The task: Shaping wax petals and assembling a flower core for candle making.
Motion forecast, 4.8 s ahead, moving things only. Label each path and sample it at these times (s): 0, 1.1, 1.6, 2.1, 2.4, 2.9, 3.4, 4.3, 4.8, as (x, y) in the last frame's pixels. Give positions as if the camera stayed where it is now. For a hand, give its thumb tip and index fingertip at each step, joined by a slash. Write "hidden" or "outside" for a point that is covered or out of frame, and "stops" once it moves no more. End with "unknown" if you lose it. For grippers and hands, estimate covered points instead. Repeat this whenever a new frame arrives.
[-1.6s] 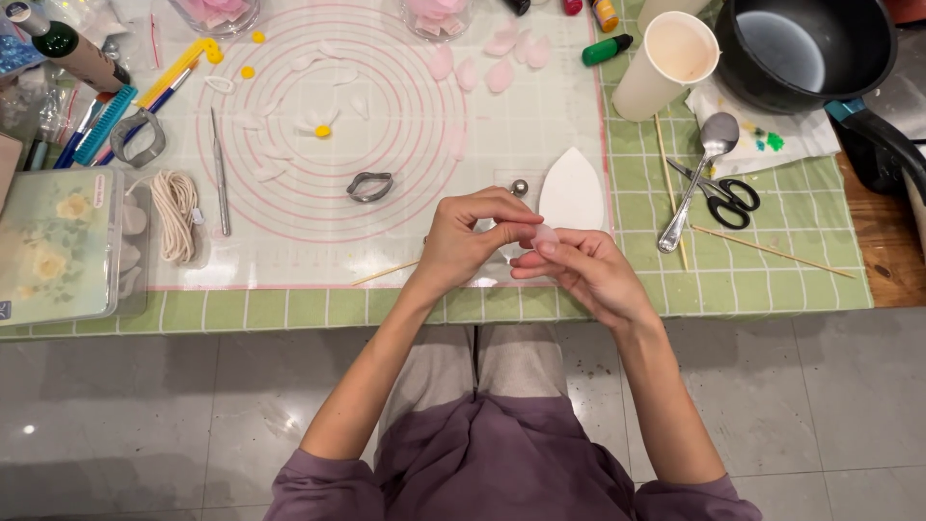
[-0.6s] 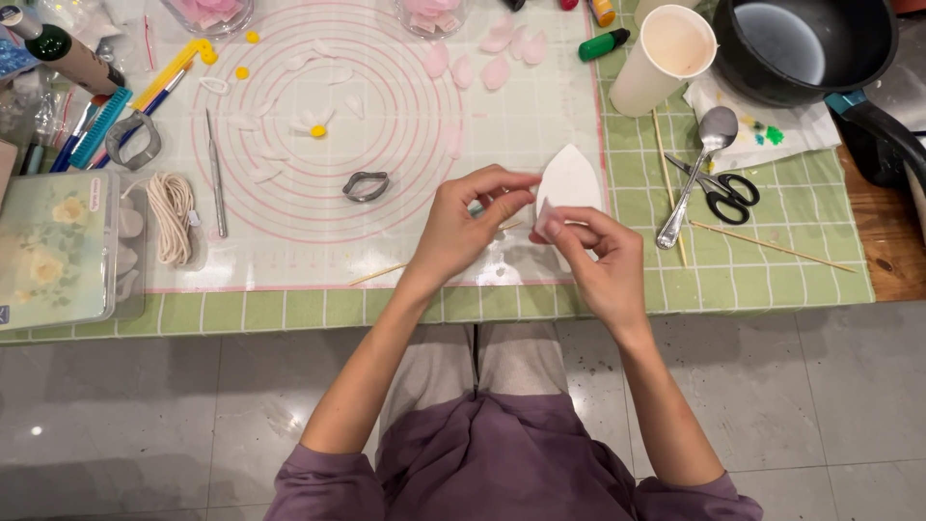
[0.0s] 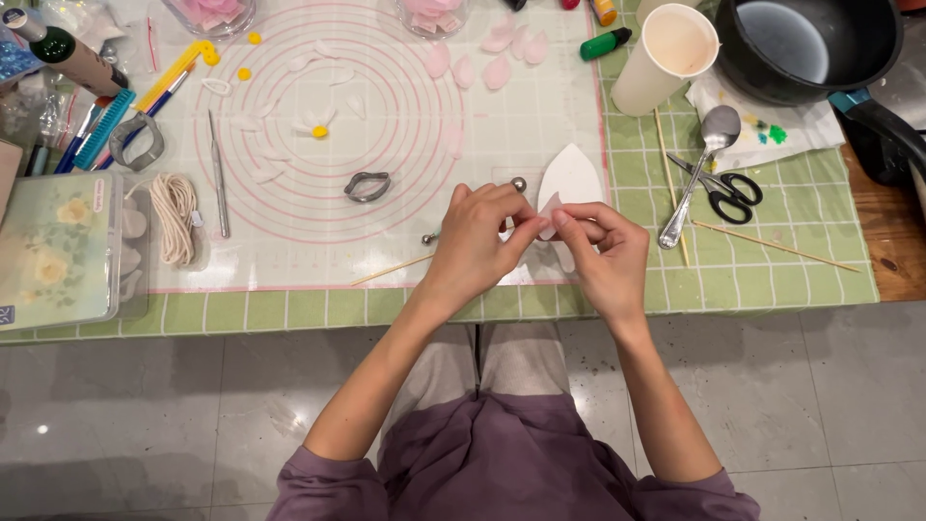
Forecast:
pink wax petal: (548, 221) (449, 131) (433, 92) (416, 51) stops
pink wax petal: (453, 139) (453, 139) (453, 139) (459, 129) (457, 120) (558, 194) hidden hidden hidden
white leaf-shaped mold, top half: (570, 188) (570, 188) (570, 188) (573, 190) (577, 179) (601, 171) (601, 169) (577, 191) (574, 201)
left hand: (545, 226)/(527, 230) (443, 118)/(431, 125) (400, 42)/(392, 35) (457, 160)/(450, 126) (454, 118)/(447, 113) (544, 184)/(541, 194) (564, 213)/(556, 213) (545, 228)/(552, 212) (540, 234)/(551, 220)
right hand: (560, 218)/(557, 210) (557, 240)/(560, 210) (571, 272)/(569, 226) (575, 269)/(576, 227) (606, 223)/(597, 206) (641, 158)/(627, 165) (641, 153)/(623, 161) (599, 241)/(590, 219) (582, 275)/(576, 250)

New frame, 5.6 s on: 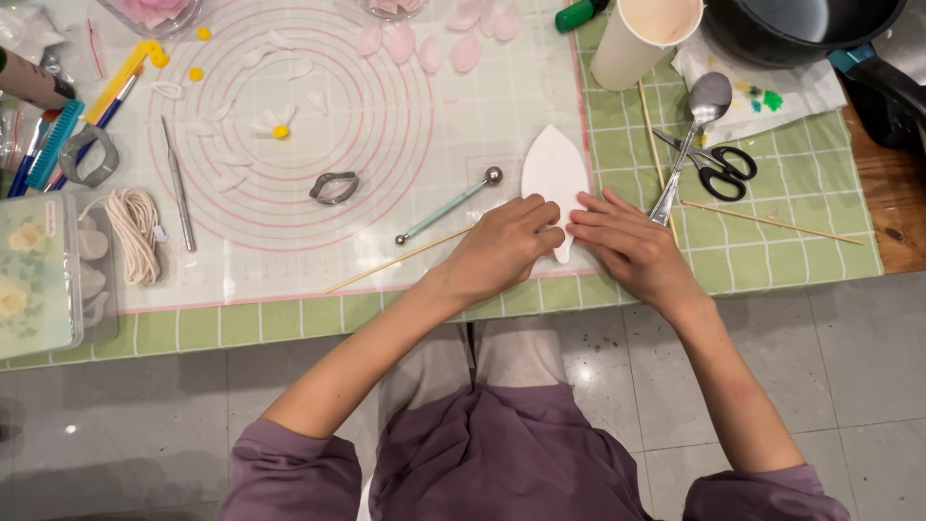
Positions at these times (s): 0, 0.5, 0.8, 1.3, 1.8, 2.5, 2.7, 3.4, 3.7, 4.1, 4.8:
left hand: (541, 249)/(547, 245) (562, 255)/(565, 241) (555, 260)/(552, 250) (548, 245)/(565, 229) (557, 228)/(574, 218) (559, 231)/(571, 222) (558, 228)/(563, 219) (535, 223)/(540, 217) (556, 252)/(543, 223) (542, 229)/(550, 215) (532, 219)/(544, 212)
right hand: (584, 239)/(569, 226) (589, 235)/(579, 224) (590, 260)/(579, 230) (584, 242)/(580, 224) (582, 231)/(580, 214) (580, 227)/(579, 215) (582, 228)/(575, 214) (568, 249)/(565, 207) (580, 222)/(567, 207) (588, 214)/(571, 203) (586, 214)/(568, 201)

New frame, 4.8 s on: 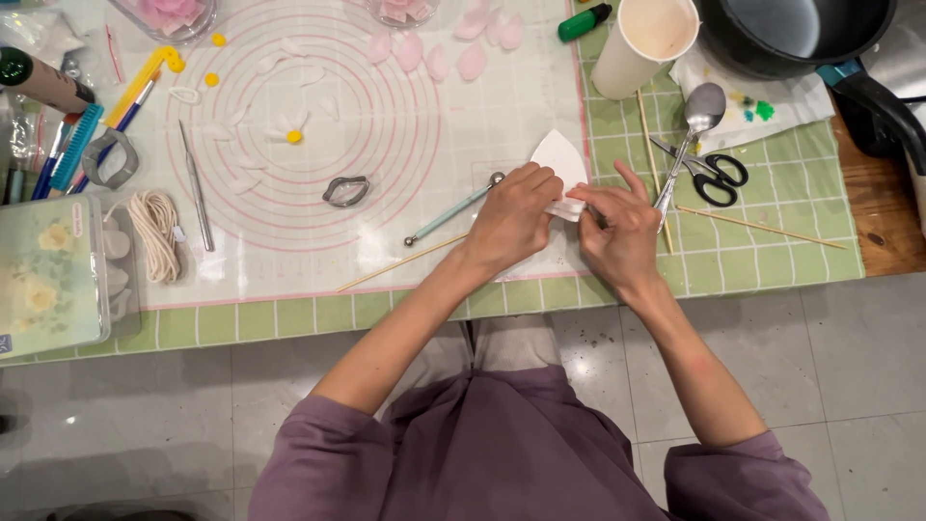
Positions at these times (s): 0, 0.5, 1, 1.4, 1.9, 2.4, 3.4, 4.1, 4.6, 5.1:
pink wax petal: hidden hidden hidden hidden hidden hidden hidden (565, 203) (571, 201) (586, 169)
white leaf-shaped mold, top half: (561, 172) (558, 175) (559, 173) (562, 170) (565, 171) (560, 179) (577, 174) (584, 164) (597, 165) (548, 211)
white leaf-shaped mold, bottom half: (564, 214) (559, 218) (559, 215) (562, 211) (562, 214) (560, 221) (582, 212) (586, 218) (595, 204) (569, 235)
left hand: (536, 210)/(548, 204) (540, 206)/(551, 195) (546, 211)/(552, 198) (536, 202)/(555, 188) (544, 204)/(554, 194) (541, 204)/(547, 195) (547, 200)/(545, 195) (556, 179)/(570, 162) (565, 218)/(569, 191) (563, 166)/(571, 161)
right hand: (588, 206)/(572, 193) (584, 220)/(571, 191) (590, 206)/(573, 191) (591, 200)/(571, 188) (592, 201)/(572, 186) (592, 201)/(571, 188) (603, 212)/(558, 216) (576, 230)/(559, 204) (578, 226)/(570, 195) (606, 237)/(596, 222)

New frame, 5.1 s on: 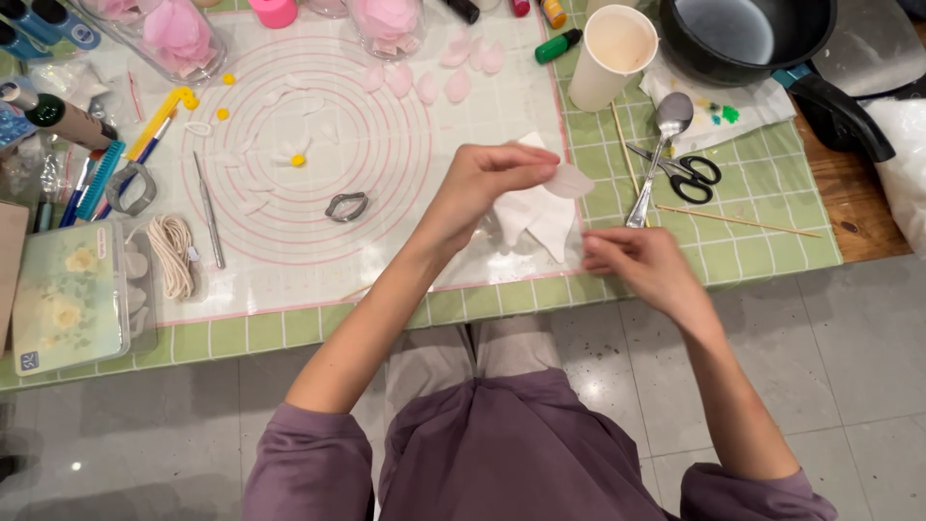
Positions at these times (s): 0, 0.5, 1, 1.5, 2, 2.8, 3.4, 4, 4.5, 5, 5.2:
pink wax petal: (569, 181) (583, 200) (553, 203) (562, 205) (563, 204) (566, 204) (566, 206) (562, 200) (536, 187) (483, 124) (482, 129)
teal ball-tipped modeling tool: (420, 222) (420, 222) (457, 216) (505, 220) (508, 204) (519, 207) (523, 226) (452, 193) (439, 210) stops
left hand: (545, 178)/(553, 173) (578, 253)/(576, 230) (461, 221)/(453, 219) (518, 228)/(507, 224) (522, 210)/(510, 215) (528, 214)/(517, 215) (526, 234)/(518, 239) (462, 198)/(456, 200) (521, 174)/(509, 171) (476, 112)/(464, 112) (469, 120)/(470, 111)
right hand: (594, 246)/(586, 233) (651, 161)/(577, 127) (557, 170)/(532, 140) (597, 160)/(540, 147) (613, 161)/(553, 145) (621, 161)/(558, 138) (632, 161)/(560, 135) (610, 155)/(564, 130) (581, 133)/(524, 108) (489, 129)/(474, 134) (487, 130)/(472, 137)

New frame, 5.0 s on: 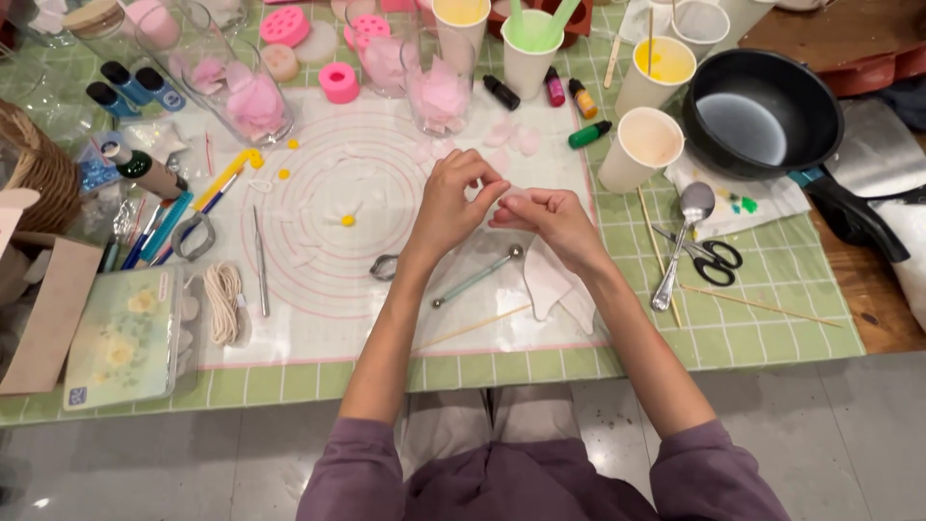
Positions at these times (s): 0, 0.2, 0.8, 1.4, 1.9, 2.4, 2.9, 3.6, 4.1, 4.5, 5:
pink wax petal: (509, 195) (508, 199) (504, 204) (498, 200) (495, 201) (494, 200) (512, 189) (510, 196) (486, 200) hidden hidden
left hand: (506, 186)/(495, 186) (499, 193)/(500, 186) (494, 201)/(501, 192) (493, 191)/(497, 192) (488, 193)/(492, 193) (487, 194)/(488, 190) (493, 186)/(495, 175) (500, 189)/(499, 185) (482, 184)/(476, 187) (455, 115)/(444, 114) (485, 102)/(479, 98)
right hand: (515, 201)/(500, 204) (513, 202)/(499, 206) (510, 207)/(494, 217) (509, 202)/(492, 212) (507, 200)/(485, 210) (507, 202)/(485, 212) (517, 193)/(513, 187) (519, 193)/(512, 183) (514, 193)/(513, 176) (503, 277)/(541, 203) (537, 297)/(560, 228)

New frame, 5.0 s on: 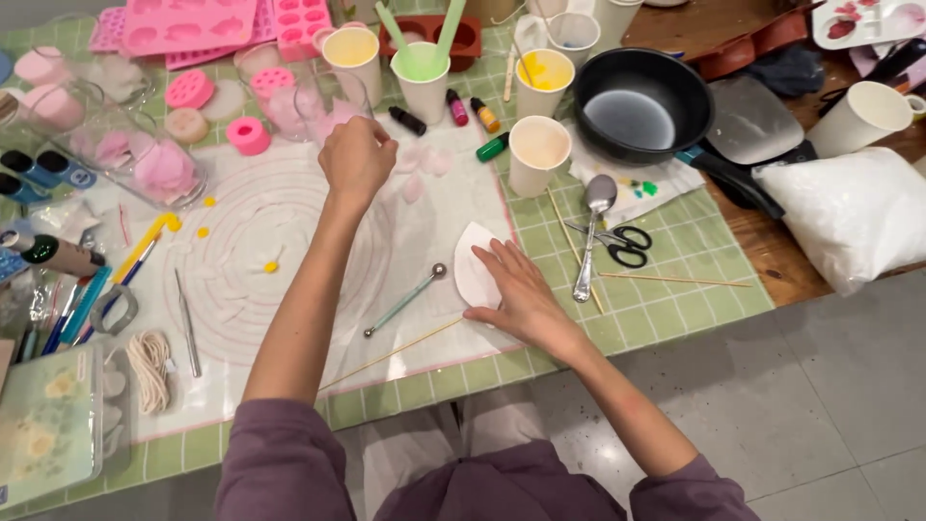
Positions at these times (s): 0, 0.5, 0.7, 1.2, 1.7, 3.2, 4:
black saucepan: (644, 106) (645, 111) (646, 113) (720, 75) outside outside outside
left hand: (389, 146)/(383, 143) (496, 106)/(491, 116) (545, 75)/(536, 80) outside outside outside (729, 44)/(722, 72)
right hand: (470, 319)/(478, 249) (715, 186)/(758, 140) (719, 186)/(733, 194) (802, 157)/(807, 174) (896, 38)/(895, 55) (743, 1)/(745, 16) outside

